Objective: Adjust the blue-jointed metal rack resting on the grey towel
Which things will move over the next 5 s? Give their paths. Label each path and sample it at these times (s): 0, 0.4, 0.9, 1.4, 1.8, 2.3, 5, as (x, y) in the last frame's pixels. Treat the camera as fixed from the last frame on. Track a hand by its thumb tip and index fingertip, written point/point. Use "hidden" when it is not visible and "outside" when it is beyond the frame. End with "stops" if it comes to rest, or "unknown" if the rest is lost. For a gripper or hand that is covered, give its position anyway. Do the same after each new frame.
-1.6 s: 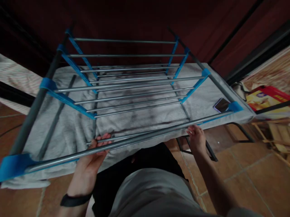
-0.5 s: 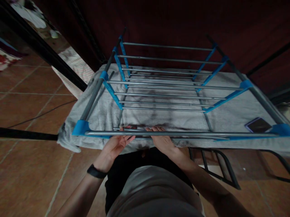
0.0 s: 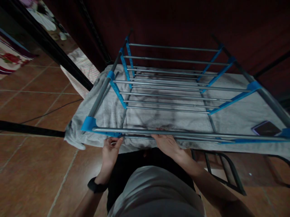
silver metal rod: (172, 137) (171, 137) (170, 138) (169, 138) (170, 138) (170, 138) (163, 135)
left hand: (123, 139)/(118, 141) (119, 133)/(118, 134) (119, 133)/(118, 135) (116, 138)/(116, 136) (116, 137)/(116, 136) (121, 134)/(121, 128) (122, 130)/(120, 129)
right hand: (157, 137)/(149, 134) (158, 138)/(149, 135) (134, 137)/(131, 136) (113, 137)/(116, 134) (113, 136)/(116, 134) (113, 137)/(114, 132) (170, 138)/(172, 133)

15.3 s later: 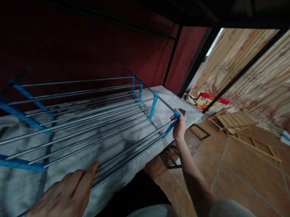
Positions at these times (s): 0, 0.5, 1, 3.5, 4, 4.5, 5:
metal rack with blue joints: (103, 124) (98, 129) (94, 136) hidden hidden (94, 129) (94, 129)
silver metal rod: hidden outside outside hidden hidden (99, 202) (103, 191)

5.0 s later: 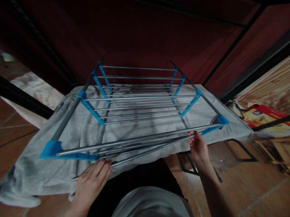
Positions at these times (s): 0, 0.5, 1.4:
silver metal rod: (143, 154) (144, 146) (147, 133)
left hand: (110, 167)/(111, 163) (120, 153)/(120, 150) (116, 142)/(118, 140)
right hand: (195, 132)/(195, 133) (195, 129)/(197, 129) (191, 124)/(191, 124)

